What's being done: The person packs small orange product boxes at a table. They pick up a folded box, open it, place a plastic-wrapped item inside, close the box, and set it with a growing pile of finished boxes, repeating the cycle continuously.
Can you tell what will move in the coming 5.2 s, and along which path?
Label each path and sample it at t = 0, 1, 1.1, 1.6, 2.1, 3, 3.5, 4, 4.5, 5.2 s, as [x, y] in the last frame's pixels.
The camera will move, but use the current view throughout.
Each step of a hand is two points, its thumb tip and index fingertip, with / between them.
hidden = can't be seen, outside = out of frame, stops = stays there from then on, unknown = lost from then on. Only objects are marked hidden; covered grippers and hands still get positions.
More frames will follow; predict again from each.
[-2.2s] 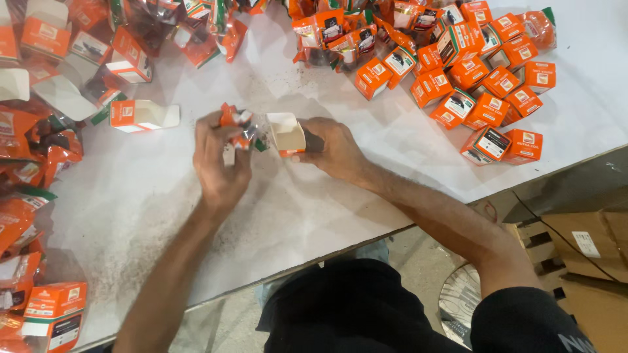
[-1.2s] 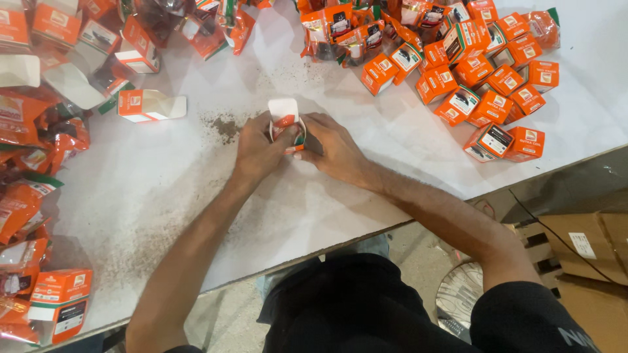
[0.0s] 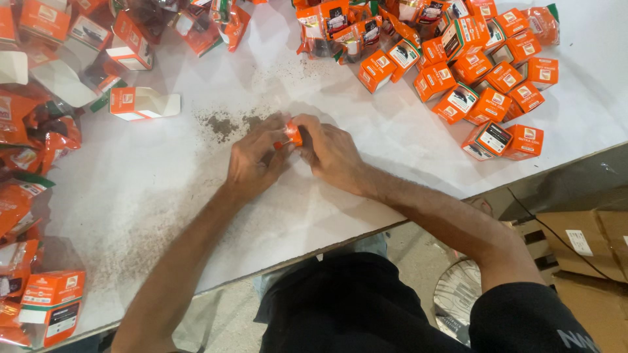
small orange product box: [293, 133] [485, 25] stops
small orange product box: [141, 102] [275, 59] [315, 89] [323, 84] [331, 117] [316, 118] [302, 122] [306, 126] [308, 127] [403, 66]
plastic-wrapped item: [232, 24] [232, 24] [232, 24] [256, 14] [309, 109] [310, 120] [301, 125] hidden hidden hidden
left hand: [290, 147]/[285, 133] [262, 92]/[254, 63] [307, 130]/[303, 91] [253, 26]/outside [307, 125]/[302, 106] [298, 122]/[300, 109] [294, 114]/[298, 108] [294, 141]/[300, 121] [303, 147]/[297, 136] [246, 111]/[229, 80]
right hand: [301, 151]/[298, 120] [304, 119]/[309, 75] [306, 121]/[314, 80] [326, 112]/[325, 71] [315, 139]/[313, 104] [311, 148]/[308, 107] [310, 149]/[310, 107] [308, 147]/[313, 119] [305, 147]/[311, 116] [384, 81]/[402, 35]

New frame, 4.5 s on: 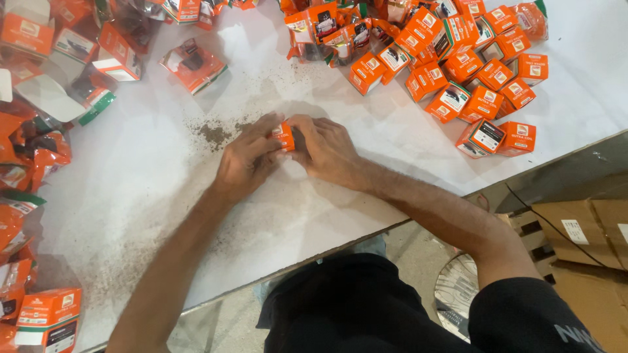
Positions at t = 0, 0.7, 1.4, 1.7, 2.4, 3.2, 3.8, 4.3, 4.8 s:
small orange product box: [286, 136] [382, 69] [396, 67] stops
small orange product box: hidden hidden hidden [315, 118] [300, 148] [288, 148] [282, 144] [291, 152] [287, 151]
plastic-wrapped item: [193, 66] [193, 66] [288, 122] [277, 113] [272, 155] [289, 154] [280, 148] hidden hidden
left hand: [284, 156]/[277, 145] [224, 120]/[203, 90] [137, 83]/[117, 56] [308, 129]/[300, 98] [273, 165]/[263, 157] [285, 149]/[277, 135] [266, 148]/[280, 145] [282, 166]/[286, 148] [295, 178]/[287, 162]
right hand: [287, 156]/[290, 124] [366, 83]/[379, 37] [295, 157]/[295, 99] [306, 129]/[314, 83] [295, 169]/[291, 136] [293, 174]/[291, 136] [302, 167]/[285, 141] [300, 165]/[303, 132] [299, 170]/[289, 157]

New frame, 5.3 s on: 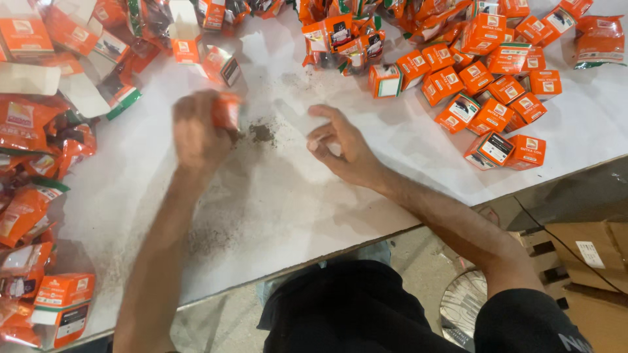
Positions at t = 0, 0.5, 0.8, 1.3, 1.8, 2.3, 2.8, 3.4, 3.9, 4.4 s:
small orange product box: [386, 80] [386, 80] [386, 80] [386, 80] [386, 80] [386, 80] [386, 80] [386, 80] [386, 80] [402, 76]
small orange product box: [225, 112] [321, 124] [315, 136] [313, 153] [308, 145] [297, 145] [296, 149] [302, 156] [302, 156] [382, 93]
plastic-wrapped item: [325, 41] [324, 34] [283, 77] [299, 151] [302, 146] [297, 148] [296, 153] hidden hidden hidden
plastic-wrapped item: hidden hidden [297, 43] [264, 63] stops
left hand: [227, 116]/[220, 91] [335, 64]/[336, 25] [299, 95]/[291, 81] [298, 164]/[291, 161] [302, 158]/[301, 148] [304, 152]/[304, 137] [283, 137]/[292, 143] [299, 178]/[302, 150] [298, 176]/[292, 170] [272, 165]/[273, 148]
right hand: [313, 147]/[313, 113] [318, 147]/[325, 108] [321, 158]/[321, 119] [307, 173]/[310, 137] [306, 179]/[309, 132] [310, 174]/[309, 132] [314, 172]/[301, 144] [311, 172]/[316, 143] [309, 173]/[311, 139] [370, 106]/[385, 72]

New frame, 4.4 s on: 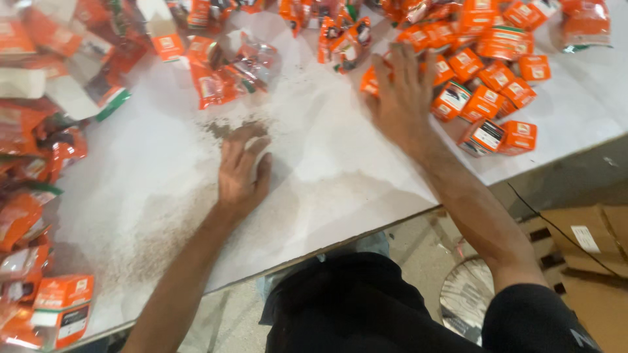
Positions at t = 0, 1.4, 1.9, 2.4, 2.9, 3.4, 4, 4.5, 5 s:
small orange product box: [392, 61] [409, 37] stops
small orange product box: [374, 80] [389, 59] stops
small orange product box: hidden [168, 150] [168, 150] [168, 150] [247, 150] [313, 127] [314, 167] [296, 160] [293, 162]
small orange product box: hidden hidden hidden [194, 173] [188, 162] [198, 158] stops
plastic-wrapped item: [217, 85] [217, 85] [217, 85] [228, 78] [240, 70] [251, 63] [303, 177] [297, 161] [292, 160]
left hand: [266, 156]/[266, 139] outside outside [106, 42]/[82, 26] [190, 186]/[189, 155] [260, 92]/[253, 62] [294, 186]/[295, 177] [297, 169]/[293, 160] [295, 157]/[296, 151]
right hand: [362, 94]/[375, 58] [290, 134]/[271, 102] [288, 130]/[267, 100] [285, 147]/[273, 107] [263, 179]/[245, 147] [322, 155]/[313, 133] [313, 180]/[303, 150] [308, 188]/[305, 144] [307, 188]/[304, 154]

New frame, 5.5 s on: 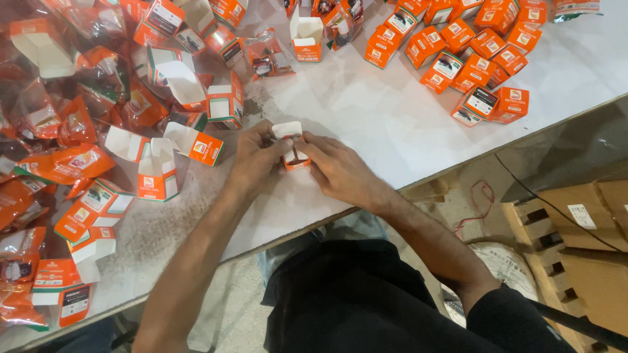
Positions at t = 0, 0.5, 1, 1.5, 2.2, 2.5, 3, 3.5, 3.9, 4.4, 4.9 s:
small orange product box: [292, 148] [300, 151] [324, 126] [415, 54] stops
small orange product box: [306, 39] [306, 39] [306, 39] [342, 119] [323, 145] [314, 145] [312, 155] [300, 149] [301, 151] [306, 153] [391, 74]
plastic-wrapped item: [265, 55] [265, 55] [265, 55] [265, 55] [290, 140] [310, 150] [308, 159] [301, 154] hidden hidden hidden
left hand: [289, 142]/[286, 144] [296, 164]/[293, 151] [308, 150]/[306, 133] [302, 105]/[320, 83] [298, 152]/[295, 141] [315, 164]/[307, 136] [309, 157]/[308, 147] [299, 144]/[291, 144] [299, 152]/[299, 145] [310, 166]/[305, 152] [247, 120]/[233, 82]
right hand: [313, 167]/[297, 141] [310, 169]/[310, 136] [336, 146]/[340, 102] [339, 132]/[351, 91] [319, 164]/[324, 124] [312, 167]/[317, 131] [316, 174]/[316, 138] [312, 169]/[313, 136] [315, 168]/[310, 145] [314, 167]/[313, 138] [325, 131]/[345, 83]

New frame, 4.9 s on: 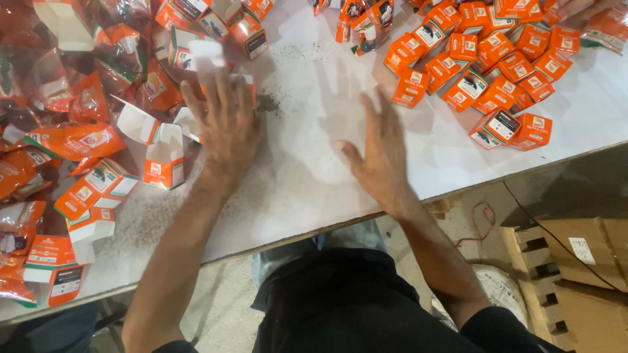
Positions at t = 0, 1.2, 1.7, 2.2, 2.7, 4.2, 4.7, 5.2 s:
small orange product box: [240, 93] [319, 157] [311, 144] [305, 143] [305, 147] [313, 160] [307, 157] [388, 89]
small orange product box: [188, 123] [188, 123] [188, 123] [188, 123] [188, 123] [188, 123] [188, 123] [298, 148]
plastic-wrapped item: hidden [296, 146] [310, 154] [301, 153] [305, 150] hidden hidden hidden
left hand: [259, 118]/[250, 79] [283, 160]/[282, 151] [323, 169]/[304, 146] [304, 151]/[289, 126] [307, 152]/[304, 146] [313, 177]/[310, 157] [302, 182]/[306, 171] [260, 165]/[265, 137]
right hand: [338, 140]/[365, 94] [308, 171]/[312, 143] [315, 171]/[317, 145] [306, 176]/[314, 144] [308, 173]/[315, 139] [315, 171]/[328, 144] [317, 175]/[310, 139] [298, 167]/[304, 123]

